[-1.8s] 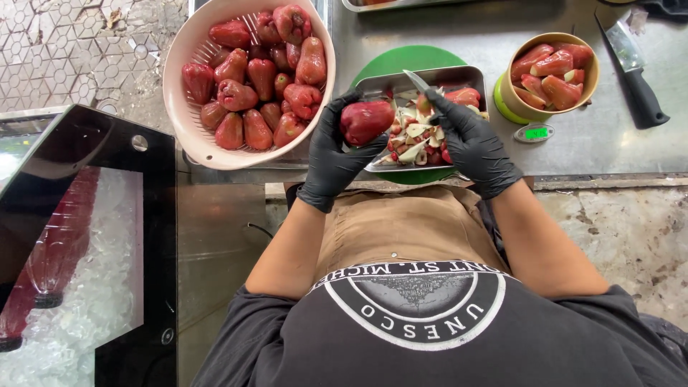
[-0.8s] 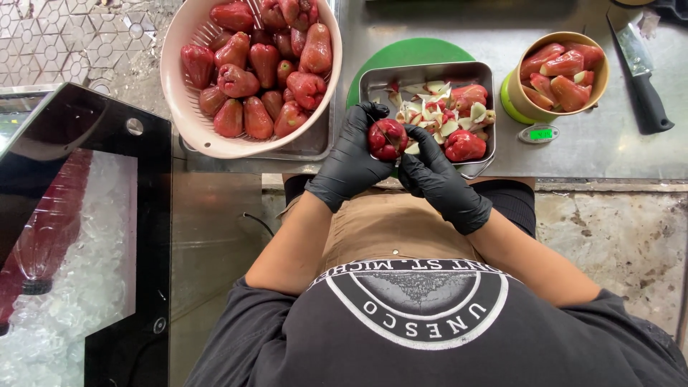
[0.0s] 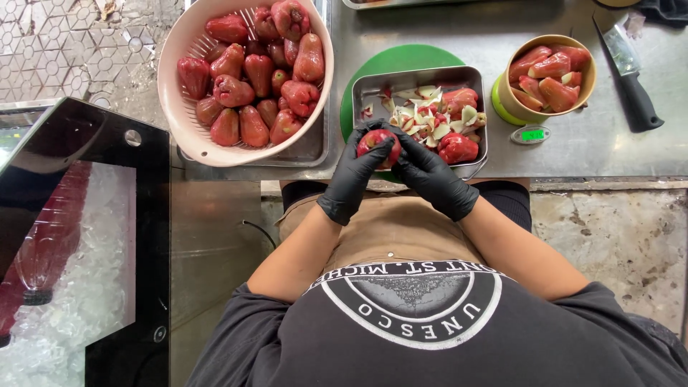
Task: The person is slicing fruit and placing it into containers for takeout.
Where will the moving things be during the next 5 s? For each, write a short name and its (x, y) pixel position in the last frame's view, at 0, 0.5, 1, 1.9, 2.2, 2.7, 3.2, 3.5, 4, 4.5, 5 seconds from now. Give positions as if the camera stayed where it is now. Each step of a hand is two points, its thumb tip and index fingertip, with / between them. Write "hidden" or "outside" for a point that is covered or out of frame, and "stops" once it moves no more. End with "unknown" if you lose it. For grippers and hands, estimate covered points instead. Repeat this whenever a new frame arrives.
yellow-handled knife: (408, 149) (410, 143) (387, 163) (390, 151) (414, 173) (409, 165) (400, 151) (401, 137) (431, 143) (419, 120) (574, 35)
red rose apple: (378, 148) (364, 139) (357, 130) (380, 131) (378, 139) (374, 145) (371, 155) (374, 161) (361, 162) (393, 158) (391, 160)
rose apple wedge: hidden hidden hidden hidden (398, 120) (373, 113) (381, 131) (389, 141) (378, 145) (423, 142) (537, 56)
left hand: (386, 141)/(382, 125) (333, 116)/(363, 120) (306, 89)/(351, 103) (343, 104)/(379, 106) (366, 120)/(381, 109) (374, 119)/(378, 101) (370, 129)/(383, 108) (380, 127)/(396, 114) (370, 130)/(382, 117) (411, 168)/(411, 123) (413, 167)/(408, 130)
right hand: (397, 165)/(390, 130) (406, 115)/(404, 133) (396, 176)/(383, 142) (392, 158)/(394, 121) (406, 146)/(403, 116) (416, 143)/(398, 154) (408, 163)/(402, 125) (406, 151)/(399, 122) (431, 130)/(435, 95) (410, 148)/(404, 133) (545, 48)/(549, 42)

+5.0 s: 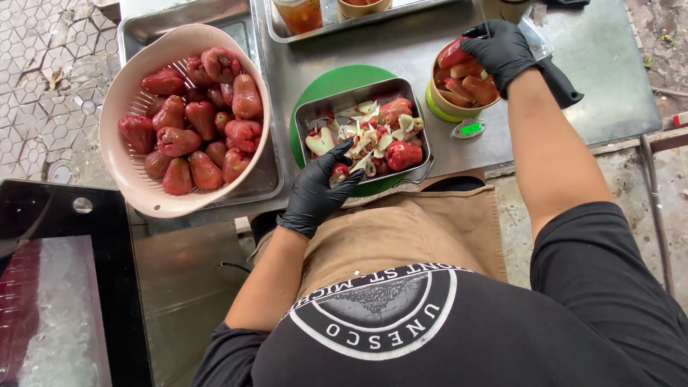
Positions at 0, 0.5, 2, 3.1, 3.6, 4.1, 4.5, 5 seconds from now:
yellow-handled knife: (486, 27) (456, 28) (354, 158) (523, 39) (467, 34) outside outside (504, 49)
paper bowl of sliced fruit: (469, 78) (469, 78) (469, 78) (470, 4) outside outside stops
red rose apple: (340, 173) (334, 173) (317, 149) (322, 160) (319, 157) (318, 156) (318, 152) (303, 156)
rose apple wedge: (454, 53) (453, 52) (445, 47) outside outside outside outside hidden
left hand: (361, 176)/(349, 141) (353, 176)/(345, 144) (303, 140)/(314, 125) (317, 152)/(327, 144) (314, 153)/(323, 146) (312, 150)/(323, 142) (315, 148)/(324, 141) (300, 148)/(309, 138)
right hand: (464, 43)/(467, 37) (443, 63)/(460, 44) (363, 171)/(351, 136) (508, 16)/(504, 29) outside outside outside (489, 42)/(503, 45)

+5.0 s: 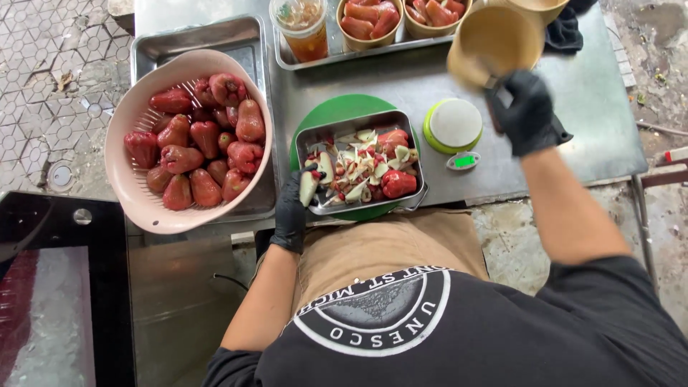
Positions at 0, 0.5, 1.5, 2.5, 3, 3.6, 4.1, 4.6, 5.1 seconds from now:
yellow-handled knife: (501, 95) (456, 115) (358, 159) (486, 71) (479, 80) (445, 104) (379, 207) (370, 176) (390, 178)
brown paper bowl: (496, 46) (460, 139) stops
red rose apple: (308, 186) (324, 180) (349, 191) (463, 102) (458, 113) (448, 128) stops
rose apple half: (318, 165) (318, 165) (318, 165) (326, 164) (329, 169) (330, 158) (341, 146) (366, 155) (354, 161)
left hand: (305, 177)/(315, 168) (299, 153)/(331, 145) (338, 167)/(352, 154) (334, 177)/(325, 145) (326, 190)/(326, 151) (332, 164)/(324, 149) (302, 128)/(337, 122) (338, 151)/(338, 127) (335, 153)/(348, 139)
right hand: (487, 88)/(500, 91) (416, 195)/(406, 161) (368, 179)/(361, 152) (471, 90)/(479, 84) (460, 113)/(484, 84) (447, 123)/(441, 113) (376, 204)/(360, 171) (366, 176)/(371, 137) (399, 163)/(385, 171)

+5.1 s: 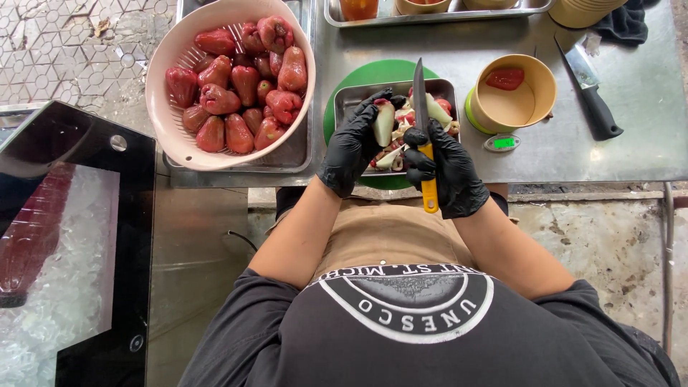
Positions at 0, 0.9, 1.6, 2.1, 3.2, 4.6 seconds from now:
yellow-handled knife: (424, 138) (397, 147) (390, 118) (412, 107) (512, 64) (423, 131)
rose apple half: (384, 123) (370, 143) (371, 161) hidden (382, 141) (377, 129)
rose apple wedge: (436, 111) (378, 117) (386, 134) (375, 134) (492, 88) (494, 83)
left hand: (369, 107)/(384, 96) (366, 107)/(380, 87) (378, 136)/(391, 118) (375, 143)/(379, 121) (372, 122)/(386, 112) (367, 126)/(376, 117)
right hand: (436, 123)/(420, 130) (408, 159)/(401, 119) (405, 141)/(400, 106) (425, 132)/(415, 109) (494, 90)/(517, 81) (422, 117)/(410, 112)

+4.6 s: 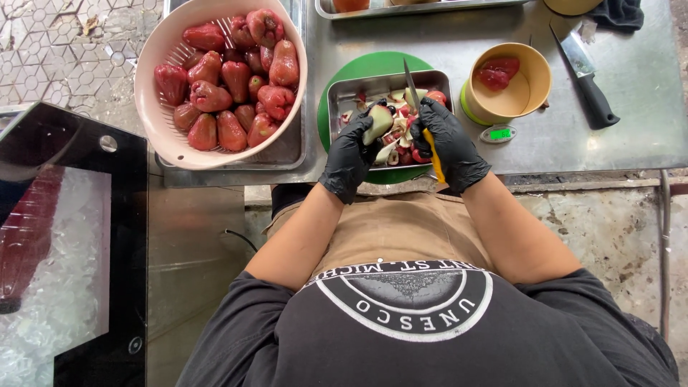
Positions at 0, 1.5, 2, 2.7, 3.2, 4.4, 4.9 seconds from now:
yellow-handled knife: (424, 124) (515, 56) (472, 81) (385, 131) (404, 101) (399, 176) (393, 165)
rose apple half: (376, 123) (486, 86) stops
pinkish-red rose apple: (211, 97) (211, 97) (204, 82) (352, 116) (347, 124) (360, 147) (369, 146)
left hand: (367, 120)/(376, 110) (327, 105)/(318, 71) (217, 94)/(184, 61) (352, 140)/(333, 94) (345, 148)/(333, 100) (387, 179)/(341, 75) (389, 179)/(340, 80)
right hand: (423, 110)/(410, 104) (504, 84)/(525, 85) (469, 120)/(462, 103) (393, 148)/(388, 103) (415, 125)/(409, 100) (399, 173)/(379, 146) (392, 163)/(385, 146)

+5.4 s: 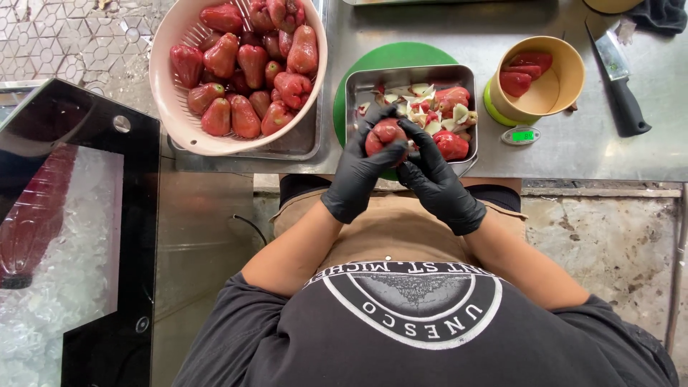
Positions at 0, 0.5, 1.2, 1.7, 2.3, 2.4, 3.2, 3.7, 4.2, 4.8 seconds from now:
yellow-handled knife: hidden hidden (399, 147) (384, 153) (418, 190) (415, 176) (407, 165) (395, 150) (411, 121) (451, 140)
pinkish-red rose apple: (386, 141) (388, 141) (341, 118) (357, 119) (396, 125) (394, 131) (359, 141) (365, 155) (371, 162) (381, 146)
rose apple wedge: hidden hidden hidden hidden hidden (408, 122) (372, 121) (378, 143) (387, 150) (416, 131)
left hand: (406, 149)/(388, 104) (402, 149)/(389, 116) (293, 104)/(338, 95) (309, 96)/(355, 91) (365, 109)/(387, 105) (377, 121)/(394, 112) (356, 116)/(363, 102) (367, 128)/(382, 115) (384, 134)/(395, 116) (394, 130)/(396, 124)
right hand: (404, 169)/(407, 124) (398, 157)/(398, 117) (396, 125)/(384, 135) (394, 168)/(386, 130) (399, 147)/(408, 107) (406, 143)/(414, 104) (409, 155)/(389, 142) (403, 162)/(400, 119) (411, 140)/(409, 113) (429, 143)/(431, 126)

